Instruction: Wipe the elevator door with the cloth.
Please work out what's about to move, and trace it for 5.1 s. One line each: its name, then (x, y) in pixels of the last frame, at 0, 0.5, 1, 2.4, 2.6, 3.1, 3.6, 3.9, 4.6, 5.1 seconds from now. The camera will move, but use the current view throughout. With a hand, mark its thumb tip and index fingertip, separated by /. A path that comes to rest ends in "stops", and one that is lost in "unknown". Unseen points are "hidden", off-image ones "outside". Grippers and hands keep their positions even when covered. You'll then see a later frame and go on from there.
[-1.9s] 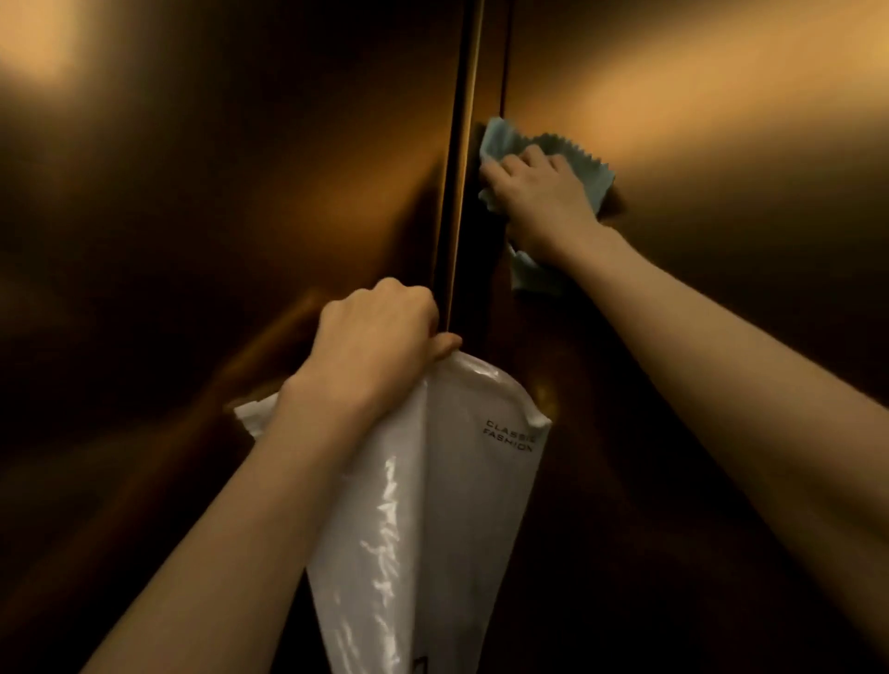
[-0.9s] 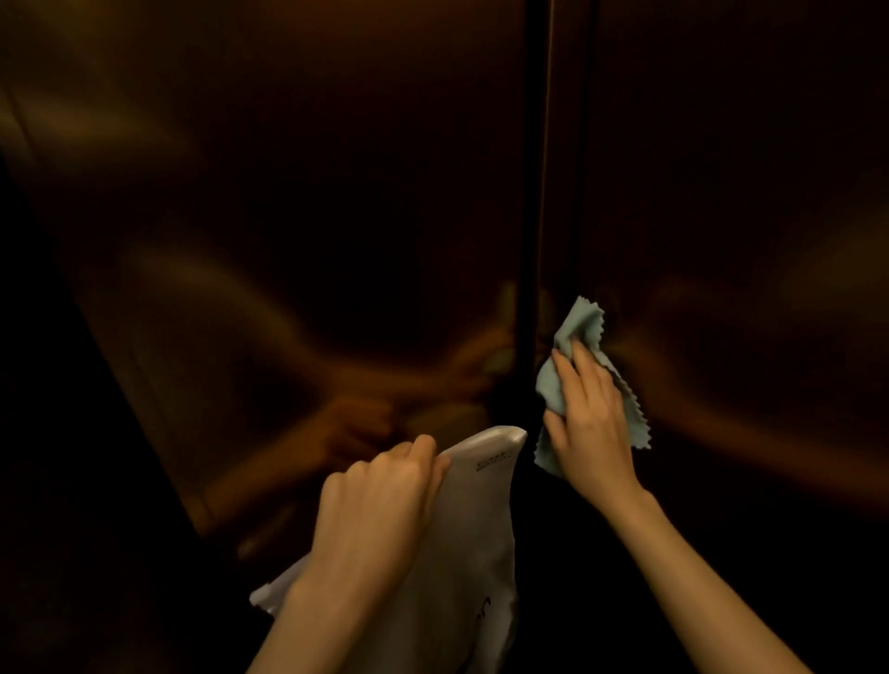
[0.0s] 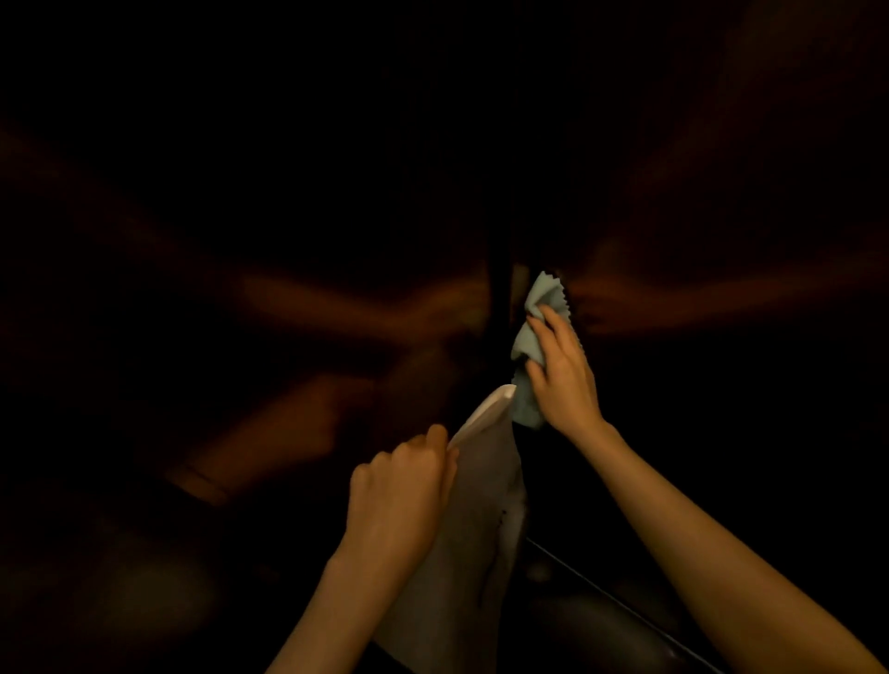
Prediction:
light blue cloth: (539, 341) (529, 414) (524, 457) (513, 532) (514, 538) (511, 549) (509, 552) (508, 552) (515, 561) (509, 547)
translucent white plastic bag: (461, 556) (482, 597) (483, 604) (465, 625) (466, 626) (468, 620) (469, 619) (470, 619) (479, 618) (477, 610)
left hand: (464, 438)/(445, 449) (485, 519)/(473, 523) (470, 546)/(465, 547) (462, 594)/(457, 595) (462, 595)/(458, 595) (464, 593)/(460, 595) (465, 594)/(461, 593) (466, 594)/(463, 592) (475, 594)/(474, 593) (474, 593)/(472, 589)
right hand: (531, 354)/(532, 310) (526, 432)/(524, 398) (518, 467)/(518, 443) (515, 532)/(510, 515) (515, 537)/(510, 519) (514, 543)/(507, 526) (510, 544)/(506, 526) (511, 546)/(506, 526) (525, 544)/(516, 541) (521, 530)/(516, 528)

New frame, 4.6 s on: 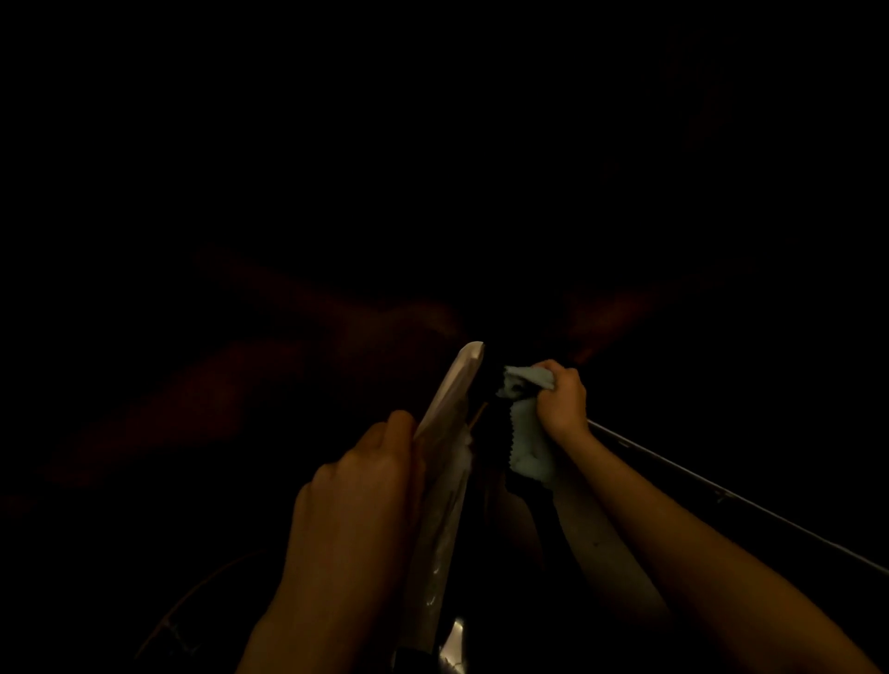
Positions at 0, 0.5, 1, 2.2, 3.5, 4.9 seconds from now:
light blue cloth: (528, 417) (514, 389) (540, 408) (586, 427) (684, 463) (859, 536)
translucent white plastic bag: (440, 500) (436, 483) (440, 483) (461, 505) (501, 541) (641, 560)
left hand: (430, 432)/(428, 434) (427, 437)/(423, 427) (427, 428)/(427, 416) (442, 435)/(444, 435) (510, 454)/(504, 454) (623, 490)/(644, 432)
right hand: (548, 383)/(530, 379) (539, 358)/(530, 348) (557, 394)/(555, 390) (621, 412)/(607, 404) (717, 473)/(694, 464) outside/(878, 543)

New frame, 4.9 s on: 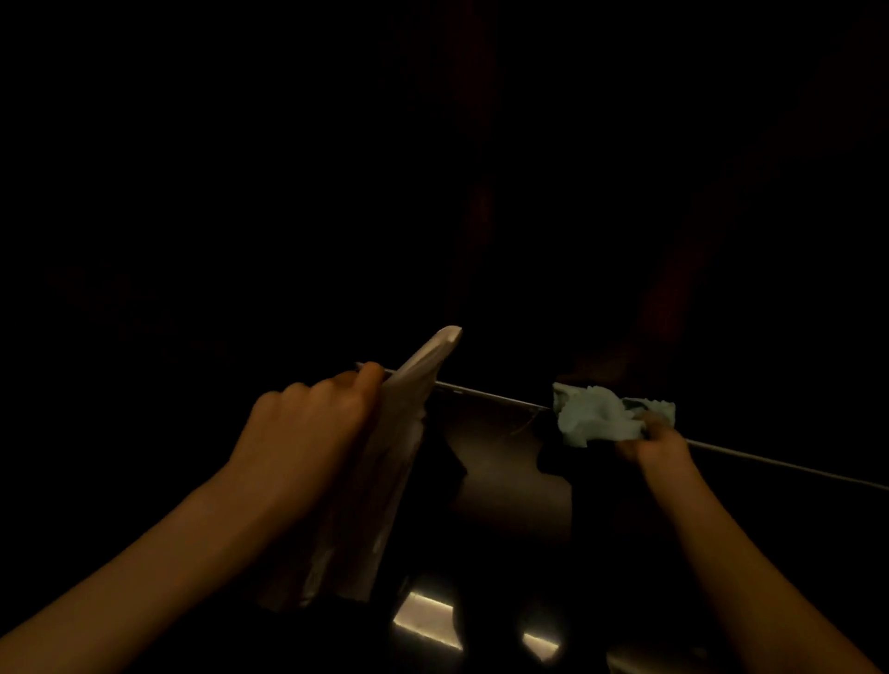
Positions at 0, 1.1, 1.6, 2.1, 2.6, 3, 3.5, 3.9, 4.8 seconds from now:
light blue cloth: (606, 414) (594, 407) (628, 408) (690, 344) (756, 268) (873, 143) hidden hidden hidden
translucent white plastic bag: (375, 486) (433, 527) (457, 525) (453, 522) (463, 508) (481, 424) hidden hidden hidden
left hand: (356, 435)/(370, 382) (482, 359)/(478, 351) (485, 357)/(480, 354) (486, 342)/(480, 331) (505, 342)/(494, 321) (531, 221)/(506, 212) unknown
right hand: (627, 420)/(616, 415) (603, 422)/(602, 413) (673, 394)/(679, 393) (740, 314)/(734, 307) (766, 285)/(773, 259) (873, 157)/(883, 117) unknown

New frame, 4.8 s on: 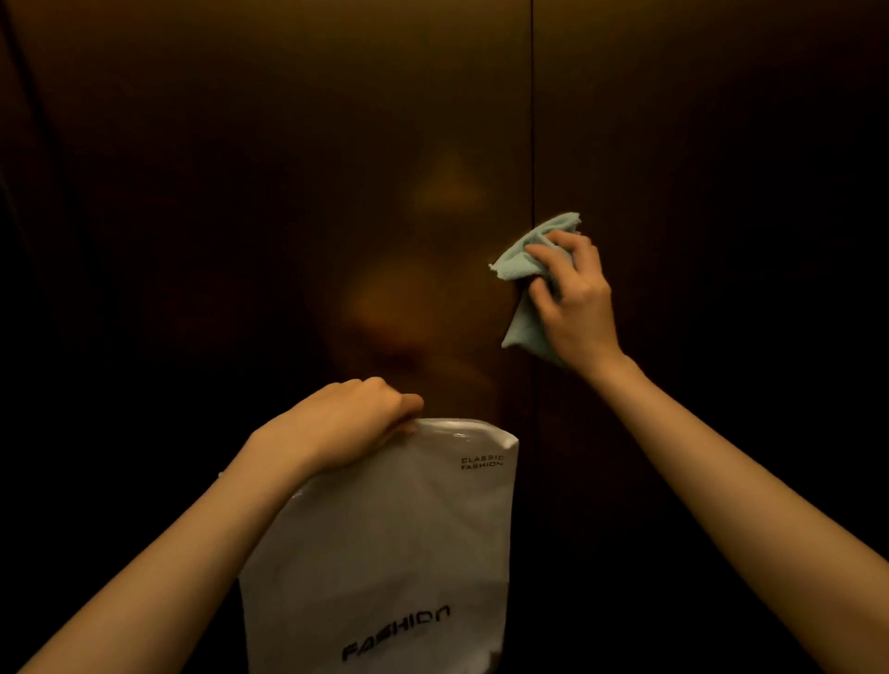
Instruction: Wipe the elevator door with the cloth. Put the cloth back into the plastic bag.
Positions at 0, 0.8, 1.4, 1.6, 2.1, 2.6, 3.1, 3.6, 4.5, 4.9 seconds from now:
light blue cloth: (532, 275) outside outside outside outside outside outside (562, 168) outside outside
translucent white plastic bag: (382, 563) (397, 307) (419, 187) (414, 160) (421, 116) (411, 94) (403, 177) (367, 396) outside outside
left hand: (420, 419)/(404, 427) (376, 131)/(387, 116) outside outside outside outside outside (380, 262)/(391, 225) outside outside
right hand: (537, 274)/(532, 250) outside outside outside outside outside outside (575, 208)/(545, 172) outside outside

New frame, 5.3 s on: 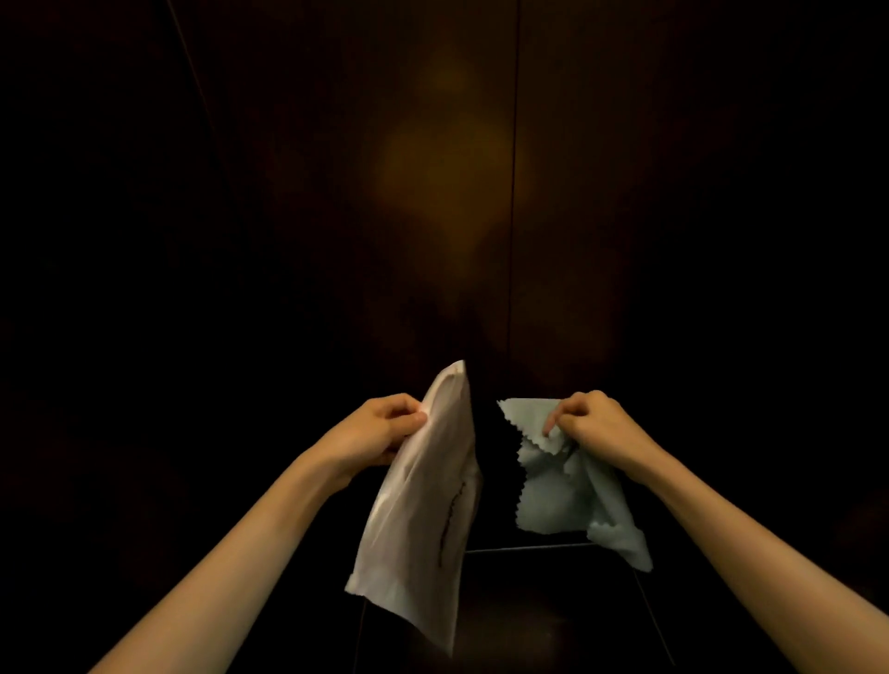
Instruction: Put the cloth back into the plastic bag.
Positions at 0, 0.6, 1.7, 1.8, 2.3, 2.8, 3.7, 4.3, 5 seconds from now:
light blue cloth: (567, 479) (522, 498) (560, 430) (569, 405) (503, 401) (476, 476) (429, 602) (435, 618) outside
translucent white plastic bag: (421, 507) (438, 498) (442, 554) (447, 554) (449, 543) (453, 532) (422, 540) (431, 548) (371, 639)
left hand: (427, 414)/(430, 427) (459, 431)/(469, 427) (426, 451)/(418, 462) (427, 454)/(423, 464) (420, 444)/(435, 445) (429, 423)/(441, 415) (395, 429)/(414, 434) (346, 503)/(348, 494) (244, 664)/(245, 658)
right hand: (563, 419)/(545, 440) (492, 425)/(486, 444) (582, 411)/(554, 385) (592, 397)/(568, 355) (525, 415)/(524, 389) (475, 494)/(453, 489) (530, 500)/(484, 473) (468, 477)/(471, 480) (434, 527)/(424, 530)

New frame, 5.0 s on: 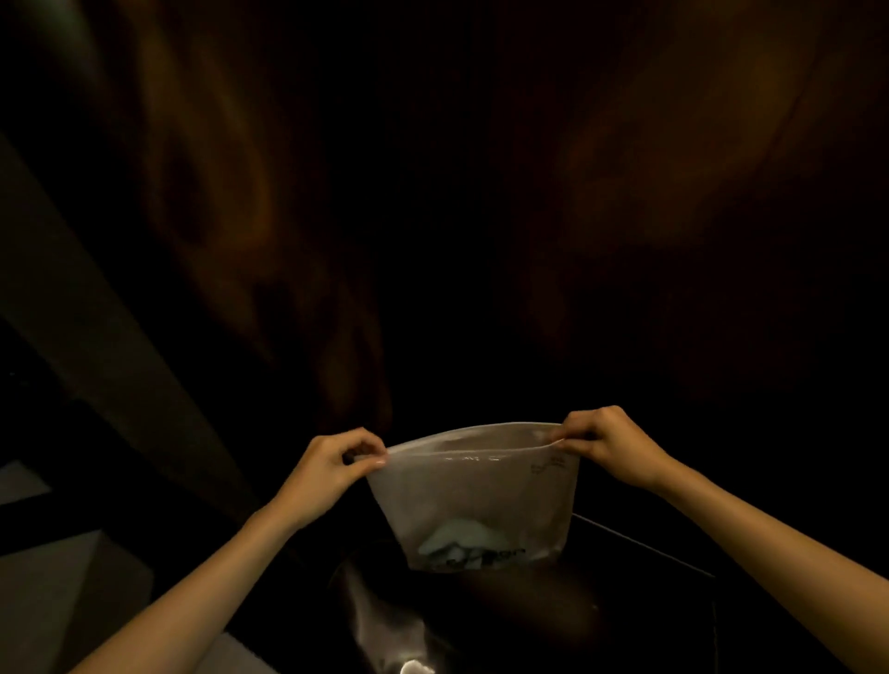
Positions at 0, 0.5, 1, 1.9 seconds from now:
light blue cloth: (468, 545) (363, 571) (359, 584) (371, 594)
translucent white plastic bag: (476, 496) (373, 527) (362, 561) (370, 580)
left hand: (386, 462)/(390, 457) (270, 512)/(271, 511) (287, 573)/(290, 574) (314, 579)/(313, 573)
right hand: (555, 442)/(544, 441) (451, 468)/(449, 469) (417, 517)/(415, 518) (412, 539)/(411, 523)

